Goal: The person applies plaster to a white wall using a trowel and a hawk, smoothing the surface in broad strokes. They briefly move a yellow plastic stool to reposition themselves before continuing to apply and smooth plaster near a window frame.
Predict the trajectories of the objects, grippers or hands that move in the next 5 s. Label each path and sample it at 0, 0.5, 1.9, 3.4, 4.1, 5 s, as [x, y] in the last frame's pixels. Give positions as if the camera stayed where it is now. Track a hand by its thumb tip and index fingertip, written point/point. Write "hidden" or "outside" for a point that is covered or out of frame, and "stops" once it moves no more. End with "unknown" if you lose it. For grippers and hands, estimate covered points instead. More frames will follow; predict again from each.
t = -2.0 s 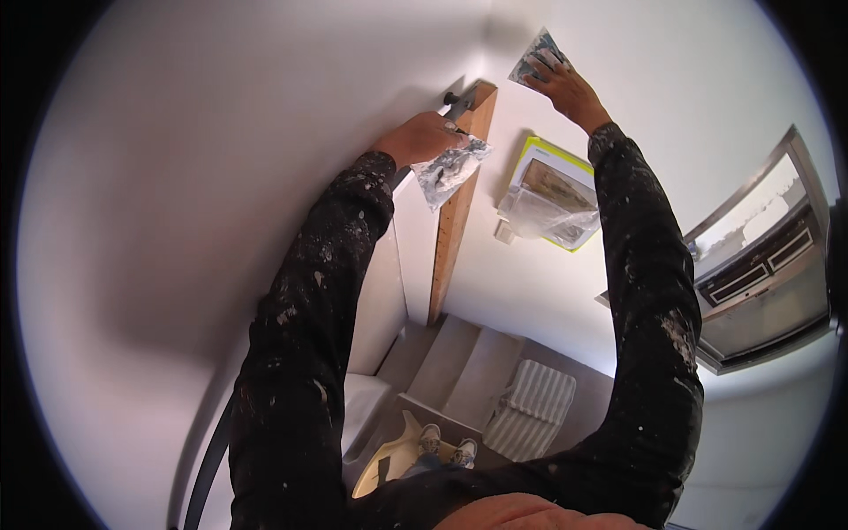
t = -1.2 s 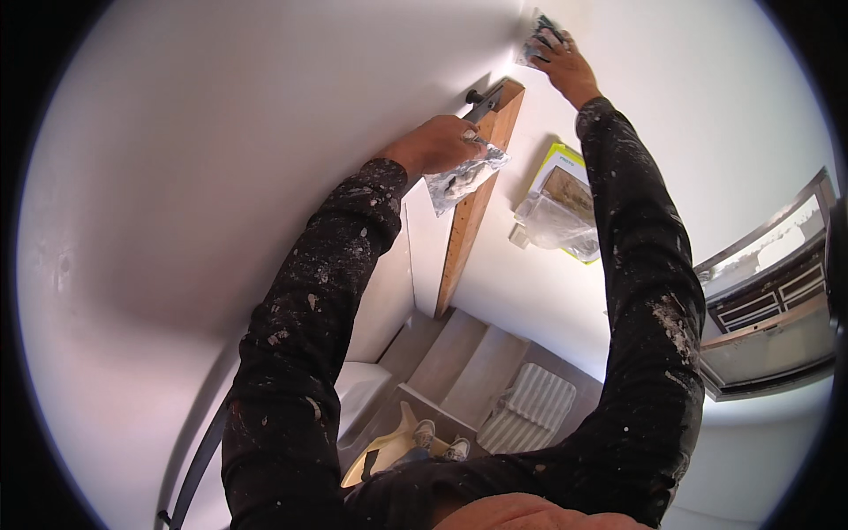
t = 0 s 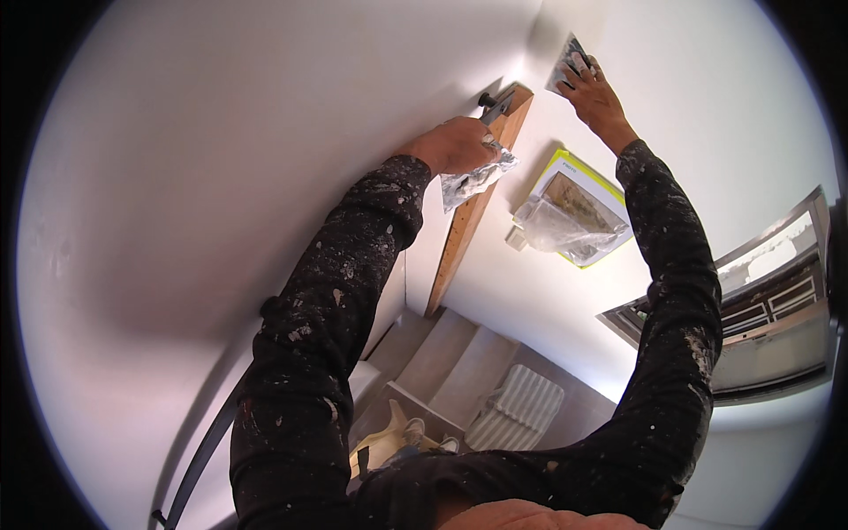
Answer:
metal plastering scraper: [568, 64] [543, 54] [566, 1] [658, 140] [568, 168] [691, 165]
right hand: [579, 96]/[569, 85] [543, 80]/[540, 71] [582, 24]/[560, 13] [660, 162]/[662, 143] [572, 175]/[587, 164] [677, 173]/[686, 150]

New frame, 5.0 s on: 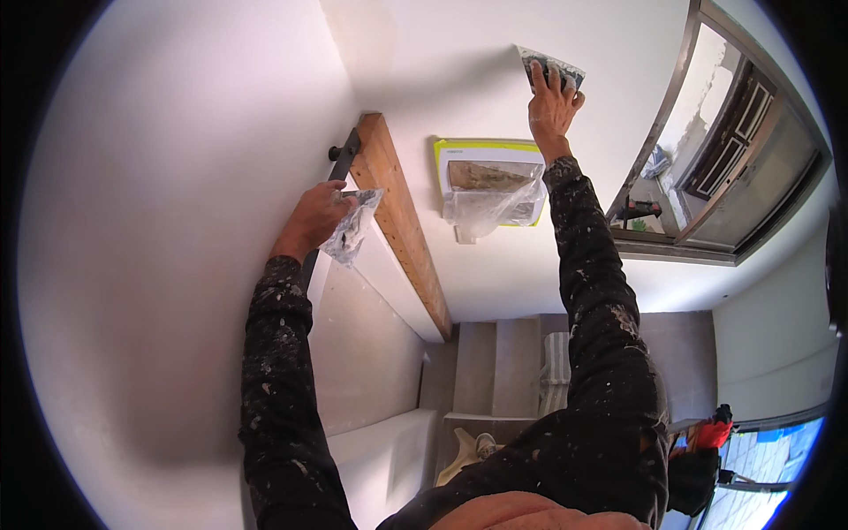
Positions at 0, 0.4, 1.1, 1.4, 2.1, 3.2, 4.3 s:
metal plastering scraper: [550, 72] [520, 132] [431, 311] [442, 287] [453, 227] [306, 161] [264, 219]
wide scraper loaded with plaster: [350, 225] [359, 221] [346, 227] [344, 229] [353, 225] [356, 225] [344, 246]
left hand: [354, 199]/[344, 188] [359, 202]/[347, 188] [344, 204]/[338, 209] [343, 205]/[338, 213] [356, 201]/[344, 198] [361, 204]/[345, 187] [352, 199]/[347, 189]
right hand: [543, 88]/[535, 62] [522, 160]/[516, 135] [438, 320]/[431, 313] [448, 300]/[443, 292] [473, 236]/[466, 227] [305, 128]/[301, 132] [257, 215]/[258, 203]

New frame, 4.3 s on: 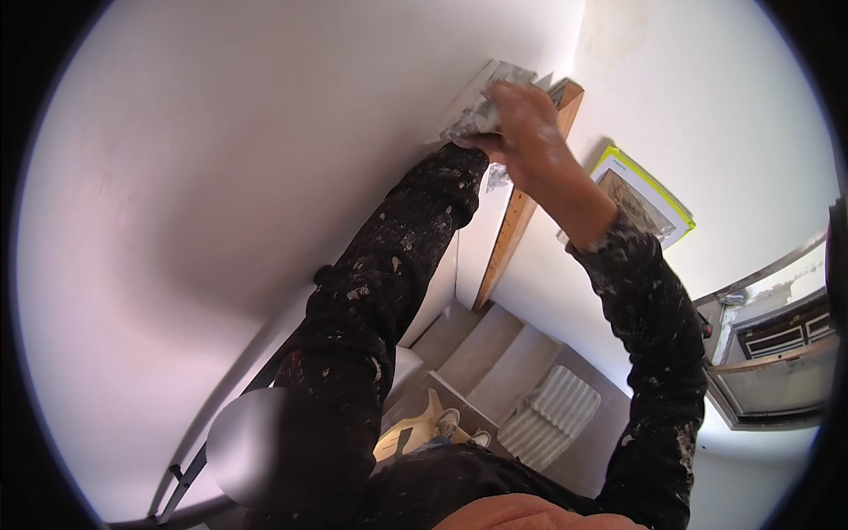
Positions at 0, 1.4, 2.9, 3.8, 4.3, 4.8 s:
metal plastering scraper: [482, 103] [599, 257] outside outside outside outside
wide scraper loaded with plaster: [498, 176] [526, 165] stops
right hand: [482, 96]/[483, 86] [618, 274]/[610, 261] outside outside outside outside

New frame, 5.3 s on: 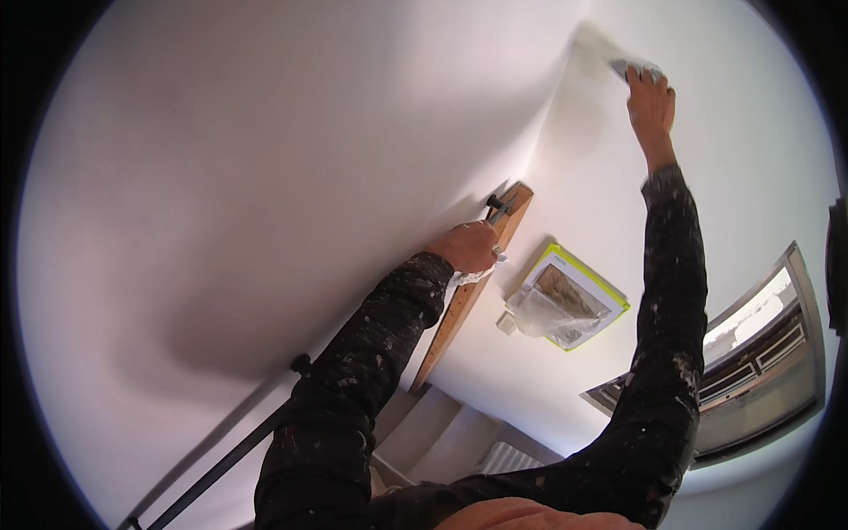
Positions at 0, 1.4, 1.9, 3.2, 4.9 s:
metal plastering scraper: [636, 70] [585, 132] [542, 437] outside outside
wide scraper loaded with plaster: [474, 272] [475, 272] [462, 257] outside outside
left hand: [492, 257]/[483, 247] [497, 257]/[490, 242] [482, 244]/[477, 224] outside/[605, 524] outside
right hand: [639, 89]/[633, 71] [581, 151]/[575, 130] [543, 441]/[547, 427] outside outside

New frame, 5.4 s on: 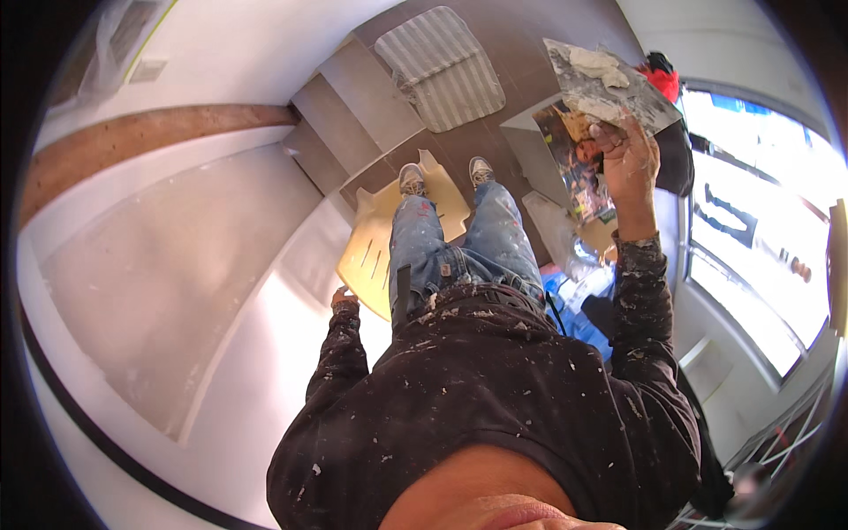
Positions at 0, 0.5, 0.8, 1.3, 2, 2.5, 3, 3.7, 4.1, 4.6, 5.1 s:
metal plastering scraper: [641, 95] [569, 94] [539, 96] [614, 144] [577, 95] [588, 88] [607, 96] hidden hidden hidden hidden
wide scraper loaded with plaster: [596, 79] [411, 26] [514, 106] [595, 148] [546, 103] [559, 93] [588, 98] [615, 114] [612, 108] [594, 98] [580, 83]
yellow plastic chair: [387, 236] [384, 244] [390, 239] [401, 226] [399, 227] [407, 194] [401, 130] [432, 55] [412, 32] [407, 21] [407, 21]
left hand: [353, 294]/[347, 288] [383, 296]/[360, 315] [374, 295]/[362, 311] [363, 296]/[357, 299] [373, 294]/[365, 301] [382, 235]/[365, 235] [371, 134]/[362, 124] [400, 14]/[397, 2] outside [463, 103]/[454, 86] [508, 137]/[505, 124]
right hand: [627, 118]/[617, 104] [465, 10]/[439, 15] [547, 106]/[533, 105] [618, 165]/[612, 156] [579, 113]/[568, 111] [587, 105]/[579, 100] [602, 122]/[600, 113] [616, 141]/[617, 133] [601, 150]/[608, 141] [607, 128]/[602, 116] [593, 103]/[586, 96]

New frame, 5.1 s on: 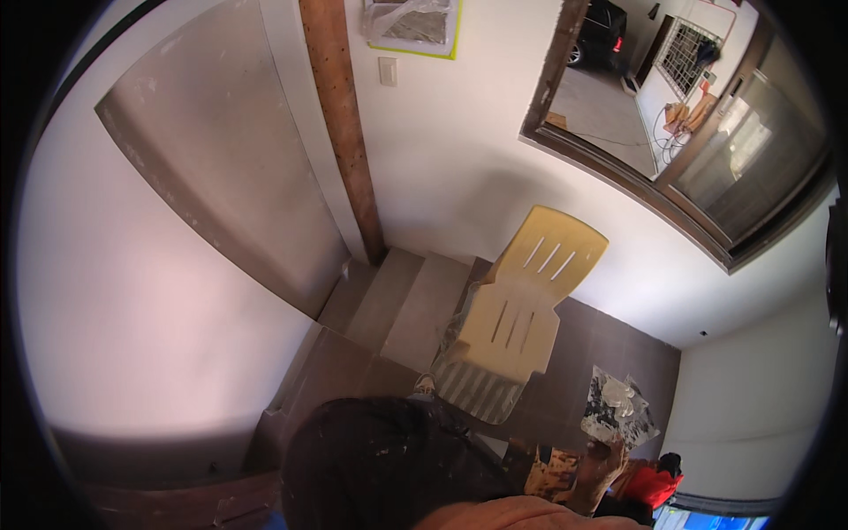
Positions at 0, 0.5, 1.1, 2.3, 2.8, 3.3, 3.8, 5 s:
metal plastering scraper: hidden [650, 456] [653, 422] [686, 307] [717, 253] [719, 200] [698, 188] [743, 207]
wide scraper loaded with plaster: [615, 408] [620, 444] [629, 412] [657, 315] [693, 257] [692, 209] [660, 213] [536, 333]
left hand: [489, 435]/[498, 426] [487, 514]/[496, 512] [443, 419]/[450, 416] [607, 32]/outside [612, 49]/[580, 4] [678, 276]/[665, 237] [656, 302]/[640, 265] outside/[417, 358]
right hand: [612, 435]/[609, 426] [634, 481]/[633, 471] [634, 444]/[629, 433] [668, 358]/[673, 340] [709, 303]/[704, 271] [713, 248]/[704, 222] [706, 234]/[680, 216] [764, 204]/[747, 205]

